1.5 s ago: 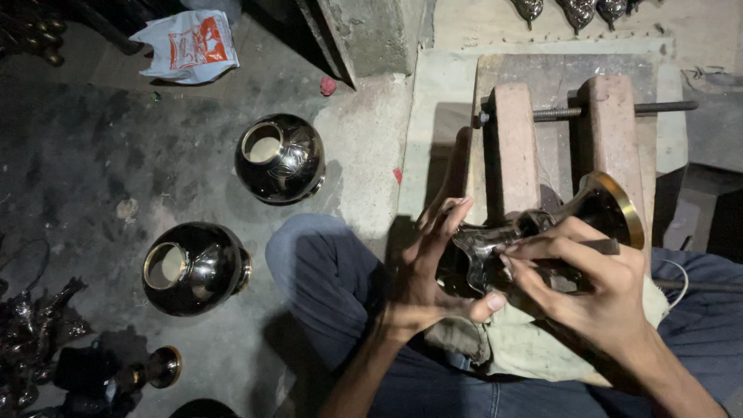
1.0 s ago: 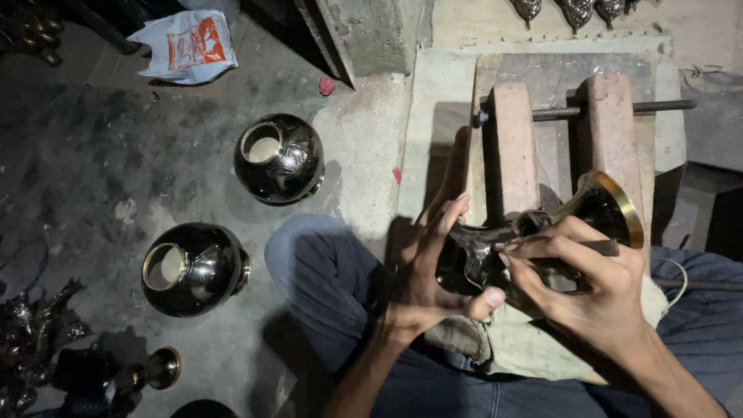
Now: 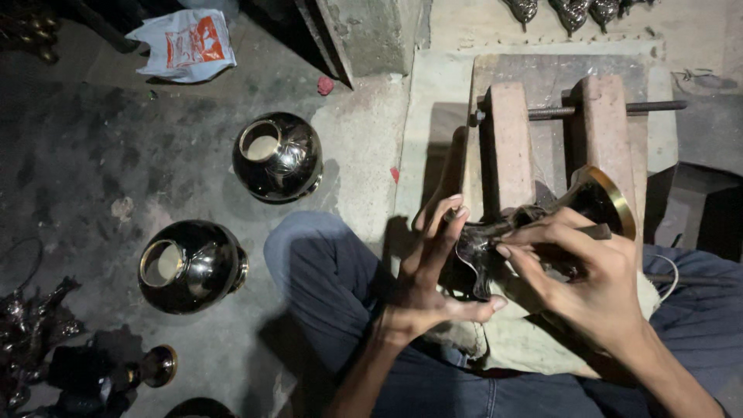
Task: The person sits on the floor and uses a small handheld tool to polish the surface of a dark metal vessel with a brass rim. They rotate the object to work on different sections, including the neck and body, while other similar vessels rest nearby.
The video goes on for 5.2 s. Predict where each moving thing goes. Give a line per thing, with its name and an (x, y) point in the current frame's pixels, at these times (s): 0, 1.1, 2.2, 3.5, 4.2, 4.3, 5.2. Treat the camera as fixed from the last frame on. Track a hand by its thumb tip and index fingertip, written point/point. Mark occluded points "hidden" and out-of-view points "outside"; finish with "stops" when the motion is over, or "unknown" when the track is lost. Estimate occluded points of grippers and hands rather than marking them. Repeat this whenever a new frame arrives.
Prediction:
left hand: (502, 309)/(460, 212) (501, 299)/(449, 199) (494, 302)/(442, 196) (494, 315)/(452, 207) (493, 305)/(441, 202) stops
right hand: (515, 250)/(514, 233) (519, 264)/(521, 249) (518, 260)/(521, 247) (512, 250)/(511, 231) (512, 255)/(514, 242) (511, 256)/(511, 239) (516, 252)/(517, 238)

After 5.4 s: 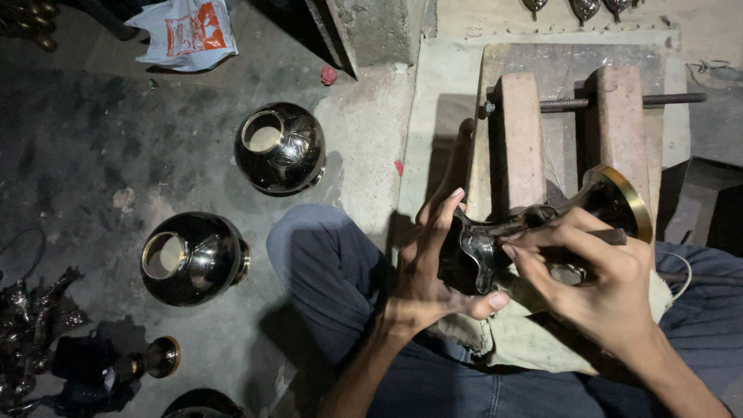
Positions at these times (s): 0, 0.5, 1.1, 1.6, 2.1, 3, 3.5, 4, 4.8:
left hand: (501, 302)/(451, 195) (500, 297)/(449, 191) (490, 291)/(445, 190) (498, 308)/(455, 200) (497, 302)/(445, 195) (490, 293)/(439, 192) (501, 305)/(455, 202) stops

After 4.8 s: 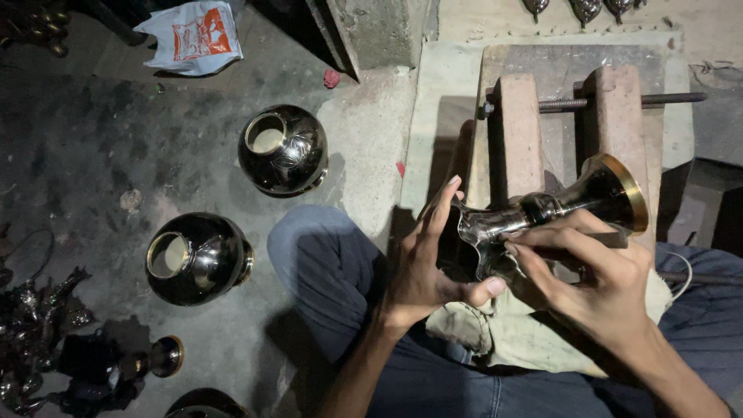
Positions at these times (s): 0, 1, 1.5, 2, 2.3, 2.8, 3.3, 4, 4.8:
dark metal vase with brass rim and fluted end: (539, 210) (540, 212) (530, 210) (507, 213) (504, 231) (537, 278) (526, 311) (542, 298) (471, 301)
slim metal hand tool: (575, 240) (641, 244) hidden hidden hidden hidden hidden hidden hidden
left hand: (499, 299)/(444, 183) (493, 284)/(440, 173) (494, 285)/(443, 174) (464, 272)/(426, 187) (422, 317)/(419, 224) (435, 317)/(467, 275) outside/(421, 284) (531, 385)/(453, 291) (469, 413)/(359, 295)
right hand: (521, 248)/(527, 235) (594, 260)/(601, 251) unknown

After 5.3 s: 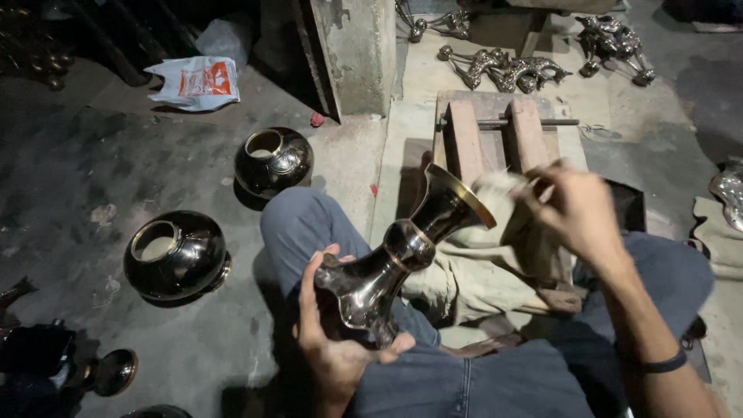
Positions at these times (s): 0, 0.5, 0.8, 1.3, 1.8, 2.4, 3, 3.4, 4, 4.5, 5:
dark metal vase with brass rim and fluted end: (409, 245) (441, 213) (430, 209) (411, 198) (402, 200) (405, 214) (440, 206) (472, 199) (480, 195) (484, 207) (505, 212)
cream cloth: (488, 258) (500, 188) (497, 203) (498, 193) (508, 182) (508, 182) (501, 196) (518, 184) (524, 189) stops
left hand: (415, 343)/(316, 252) (436, 304)/(347, 220) (425, 283)/(354, 214) (412, 279)/(332, 210) (410, 278)/(328, 211) (404, 287)/(323, 227) (446, 284)/(364, 212) (480, 279)/(404, 209) (488, 279)/(445, 202) (437, 253)/(464, 232) (508, 273)/(525, 266)
right hand: (523, 188)/(529, 171) (507, 89)/(527, 68) (533, 190)/(564, 192) (583, 201)/(593, 181) (577, 118)/(583, 112) (504, 71)/(504, 49) (522, 164)/(531, 152) (602, 139)/(614, 139) (570, 195)/(581, 176) (575, 220)/(588, 199) (599, 183)/(632, 142)

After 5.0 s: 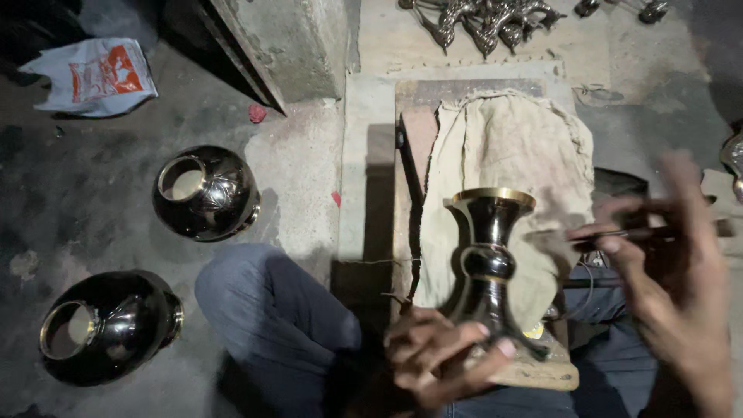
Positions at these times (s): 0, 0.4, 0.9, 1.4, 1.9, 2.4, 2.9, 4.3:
dark metal vase with brass rim and fluted end: (488, 264) (499, 272) (509, 277) (505, 274) (504, 273) (506, 272) (505, 274) (500, 275)
slim metal hand tool: (644, 235) (588, 235) (584, 237) (578, 235) (577, 235) (579, 227) (578, 220) (578, 218)
left hand: (493, 342)/(513, 347) (513, 354)/(523, 353) (521, 359)/(522, 353) (541, 375)/(522, 357) (541, 381)/(521, 356) (548, 389)/(520, 354) (538, 384)/(518, 358) (516, 363)/(516, 360)
right hand: (605, 232)/(651, 170) (536, 230)/(548, 212) (528, 235)/(542, 219) (520, 234)/(534, 216) (526, 242)/(529, 212) (529, 238)/(529, 215) (529, 244)/(528, 219) (544, 257)/(534, 236)

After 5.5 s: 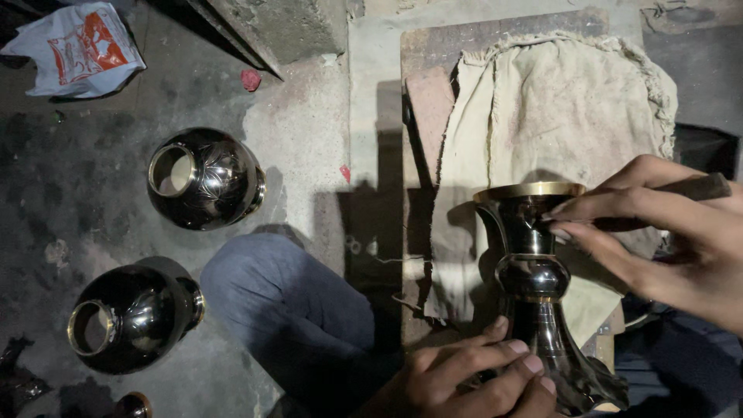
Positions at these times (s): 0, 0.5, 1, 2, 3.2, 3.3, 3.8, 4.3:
slim metal hand tool: (639, 202) (637, 204) (639, 201) (637, 193) (623, 233) (658, 253) (642, 241) (629, 230)
left hand: (545, 395)/(547, 386) (551, 388)/(547, 380) (559, 400)/(546, 378) (536, 393)/(540, 377) (521, 376)/(501, 355) (528, 381)/(503, 356) (539, 391)/(513, 361) (537, 386)/(540, 371)
right hand: (579, 243)/(565, 218) (582, 245)/(569, 222) (582, 242)/(574, 221) (585, 239)/(575, 220) (604, 235)/(618, 227) (609, 230)/(624, 239) (609, 176)/(652, 195) (601, 227)/(618, 218)

